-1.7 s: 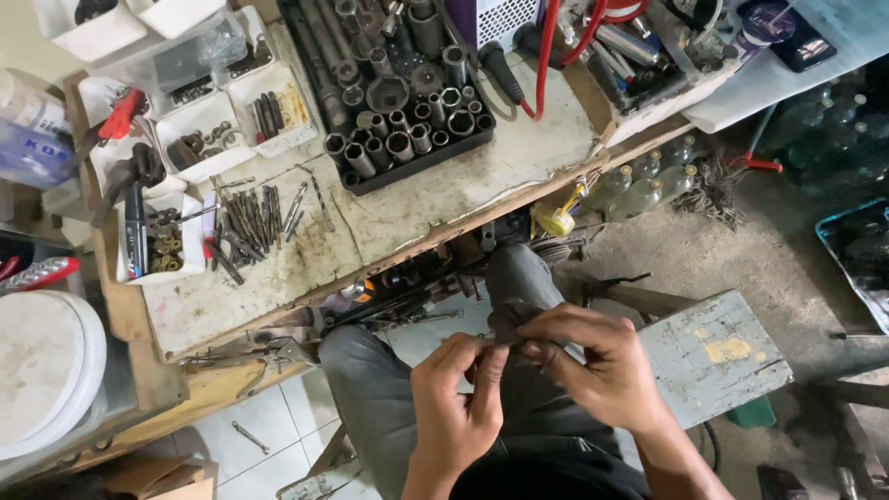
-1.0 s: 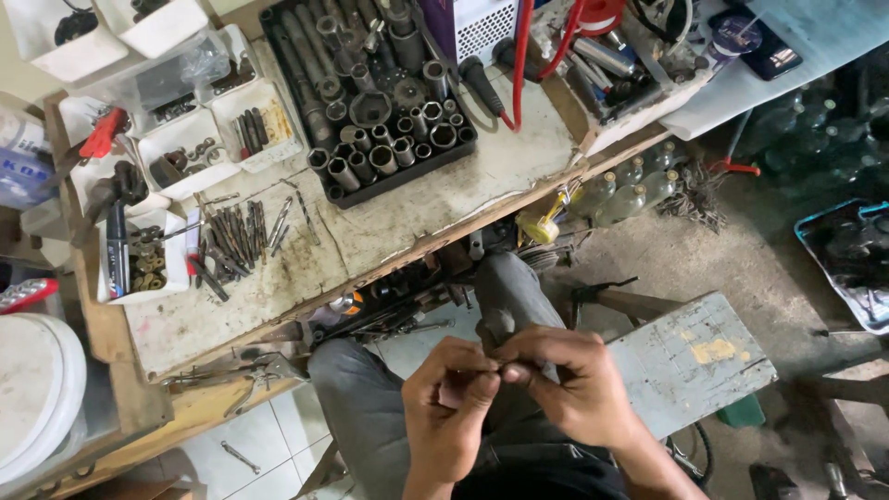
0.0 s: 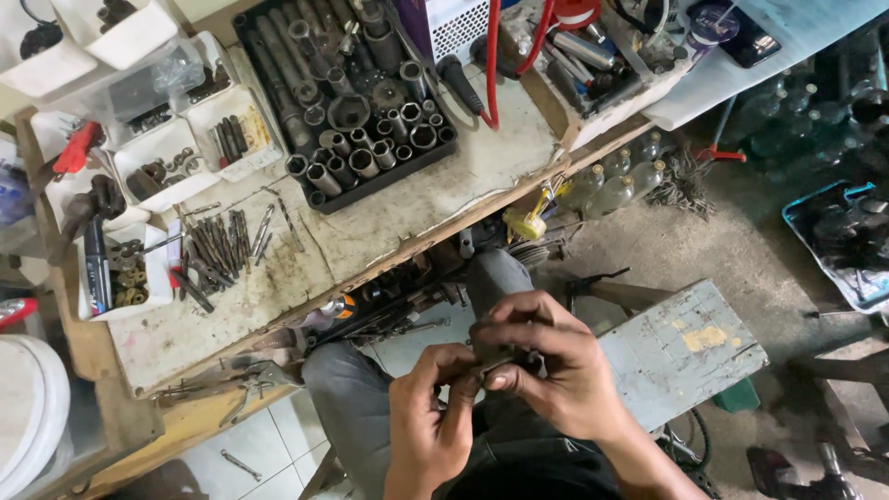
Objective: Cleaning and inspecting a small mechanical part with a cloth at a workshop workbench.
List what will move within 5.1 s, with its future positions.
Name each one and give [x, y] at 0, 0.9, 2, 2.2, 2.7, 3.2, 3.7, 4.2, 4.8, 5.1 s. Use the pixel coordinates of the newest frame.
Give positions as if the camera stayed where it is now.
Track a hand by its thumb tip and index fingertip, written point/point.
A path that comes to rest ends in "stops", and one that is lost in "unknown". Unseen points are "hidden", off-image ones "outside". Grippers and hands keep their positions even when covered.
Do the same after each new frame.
dark gray cloth: [497, 353] [474, 345] [470, 344] [475, 344] [475, 357] [484, 365] [485, 351] [480, 363] [485, 370] [487, 349]
short thin metal bit: [486, 367] [457, 362] [458, 355] [460, 351] [454, 358] [471, 357] [469, 359] [464, 364] [466, 361] [471, 356]
left hand: [476, 377]/[474, 357] [450, 361]/[449, 391] [454, 366]/[459, 353] [454, 366]/[459, 347] [447, 359]/[450, 385] [462, 377]/[471, 365] [460, 363]/[462, 366] [459, 366]/[454, 380] [462, 363]/[466, 361] [460, 367]/[465, 350]
right hand: [485, 380]/[486, 350] [481, 381]/[458, 358] [489, 367]/[486, 342] [489, 366]/[485, 344] [495, 371]/[485, 351] [489, 357]/[487, 350] [500, 367]/[494, 348] [492, 365]/[491, 349] [493, 370]/[485, 351] [506, 361]/[497, 341]

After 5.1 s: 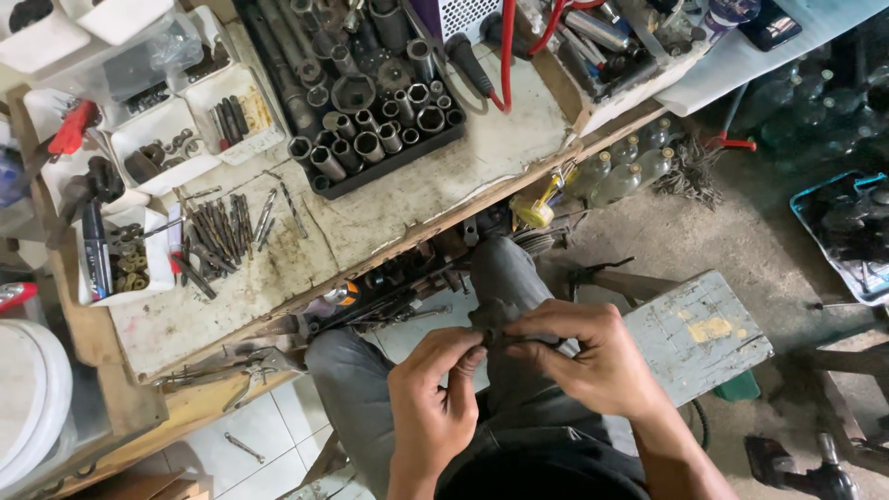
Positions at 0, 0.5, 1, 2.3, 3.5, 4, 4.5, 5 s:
dark gray cloth: [500, 336] [498, 351] [462, 339] [456, 348] [416, 401] [428, 402] [466, 398] [438, 426]
short thin metal bit: [485, 343] [456, 352] [405, 367] hidden [370, 413] [412, 398] [425, 390] [398, 420]
left hand: [473, 354]/[479, 337] [466, 357]/[466, 346] [406, 383]/[413, 365] [311, 424]/[326, 439] [370, 421]/[368, 435] [406, 408]/[409, 414] [429, 406]/[415, 385] [395, 422]/[390, 457]
right hand: [519, 349]/[511, 328] [496, 358]/[489, 343] [468, 349]/[461, 332] [460, 352]/[445, 333] [428, 397]/[401, 388] [424, 424]/[410, 403] [447, 409]/[435, 397] [438, 434]/[423, 418]

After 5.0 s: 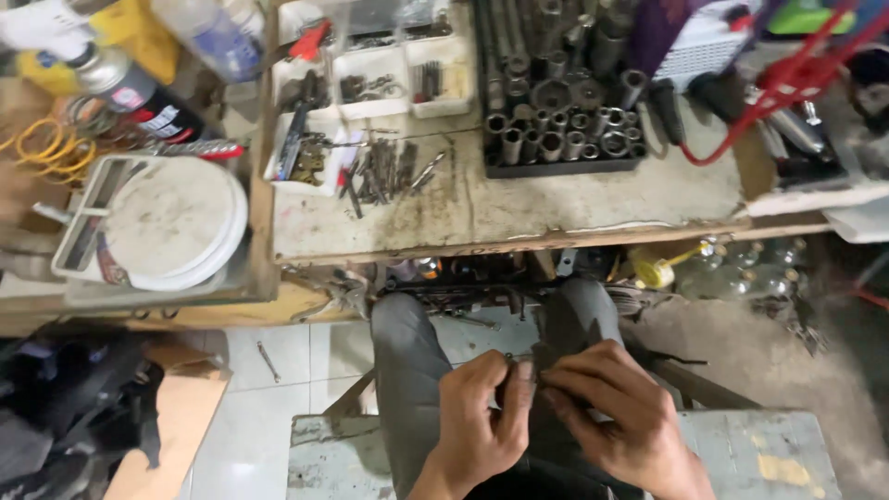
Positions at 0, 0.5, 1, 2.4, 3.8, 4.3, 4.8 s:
dark gray cloth: [558, 392] [530, 378] [560, 387] [546, 385] [543, 367] [536, 374] [534, 374]
short thin metal bit: [528, 368] [507, 390] [513, 376] [521, 368] [506, 367] stops
left hand: [525, 369]/[508, 396] [495, 379]/[482, 407] [503, 381]/[508, 371] [519, 368]/[505, 396] [500, 374]/[504, 362] [500, 365]/[505, 338] [512, 403]/[535, 388]
right hand: [551, 399]/[550, 378] [541, 406]/[539, 384] [544, 398]/[541, 379] [540, 396]/[530, 373] [540, 385]/[529, 374] [544, 391]/[539, 372] [533, 379]/[551, 342]

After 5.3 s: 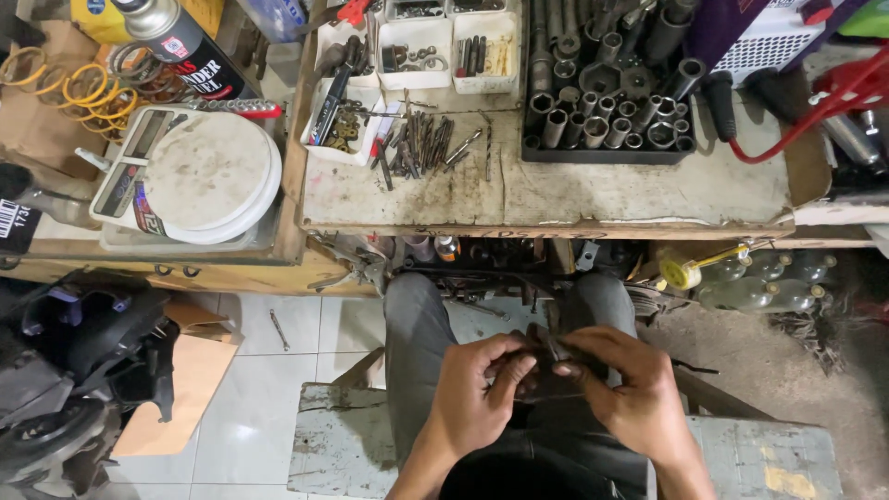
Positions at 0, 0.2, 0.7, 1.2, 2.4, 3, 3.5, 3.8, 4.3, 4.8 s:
dark gray cloth: [553, 357] [541, 350] [561, 359] [568, 367] [669, 392] [667, 383] [650, 371] [645, 360] [650, 349] [600, 353]
short thin metal bit: [529, 354] [529, 349] [540, 354] [551, 352] hidden hidden hidden hidden hidden hidden
shiny silver drill bit: [464, 146] [464, 146] [464, 146] [464, 146] [464, 146] [464, 146] [464, 146] [472, 135] [517, 185] hidden
left hand: [530, 362]/[533, 363] [531, 355]/[533, 360] [527, 351]/[527, 357] [530, 367]/[534, 359] [481, 38]/[481, 30] [468, 84]/[468, 90] [445, 158]/[440, 149] [450, 160]/[442, 154] [490, 204]/[506, 188] [558, 367]/[567, 365]
right hand: [566, 374]/[566, 345] [556, 379]/[552, 350] [578, 375]/[578, 353] [571, 360]/[568, 345] [703, 383]/[707, 380] [702, 380]/[705, 381] [662, 386]/[688, 344] [669, 388]/[694, 335] [685, 379]/[701, 350] [597, 363]/[628, 330]

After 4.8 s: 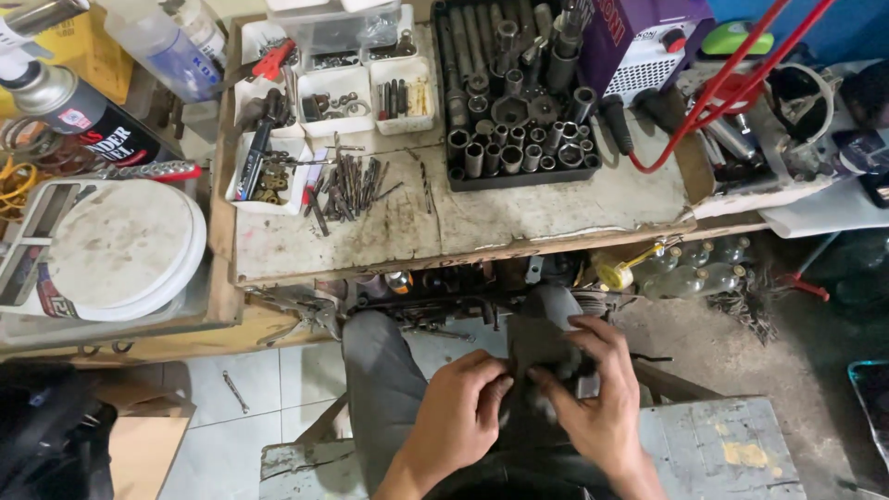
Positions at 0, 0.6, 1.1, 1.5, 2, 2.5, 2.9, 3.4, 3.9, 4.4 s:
dark gray cloth: [539, 368] [518, 415] [528, 391] [512, 382] [508, 382] [503, 381] [516, 373] [503, 365] [516, 370] [506, 384]
shiny silver drill bit: hidden hidden [483, 372] [484, 379] [502, 376] [485, 385] [439, 365] [471, 365] [501, 365] [488, 385]
left hand: [503, 389]/[510, 385] [500, 386]/[495, 394] [482, 369]/[471, 402] [490, 386]/[493, 373] [493, 383]/[495, 378] [501, 396]/[498, 383] [434, 362]/[456, 364] [478, 407]/[504, 371] [490, 385]/[488, 374] [481, 399]/[489, 383]
right hand: [539, 378]/[560, 341] [533, 401]/[520, 380] [549, 394]/[538, 373] [534, 390]/[528, 375] [530, 391]/[520, 371] [517, 396]/[512, 378] [537, 381]/[533, 365] [506, 390]/[509, 350] [536, 360]/[533, 351] [511, 398]/[497, 366]

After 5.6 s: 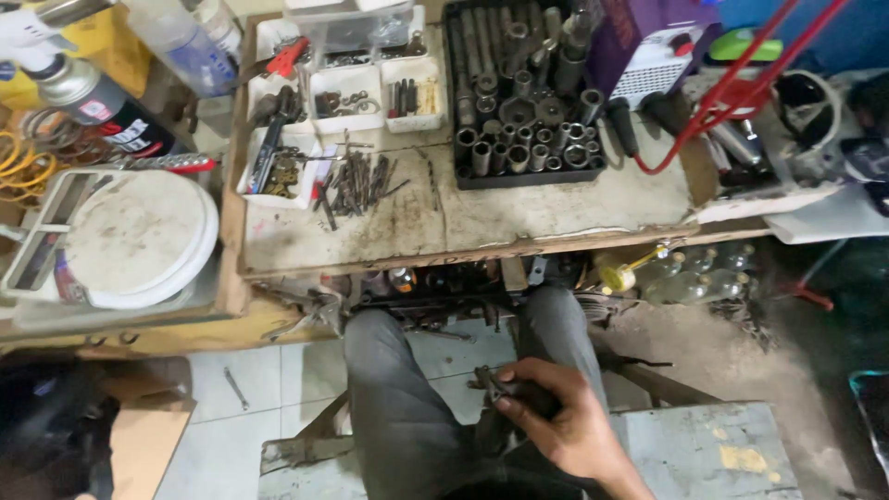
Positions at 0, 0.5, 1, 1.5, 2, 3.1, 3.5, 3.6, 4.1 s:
dark gray cloth: [508, 403] [519, 396] [519, 382] [509, 380] [507, 370] [513, 364] [498, 350] [499, 355] [504, 356]
shiny silver drill bit: hidden hidden hidden [470, 368] [477, 358] [481, 358] [459, 352] stops
right hand: [507, 407]/[504, 381] [506, 404]/[502, 382] [514, 391]/[514, 364] [507, 394]/[507, 373] [533, 335]/[515, 331] [532, 325]/[517, 315] [489, 363]/[492, 334] [489, 365]/[492, 336] [505, 368]/[491, 346]

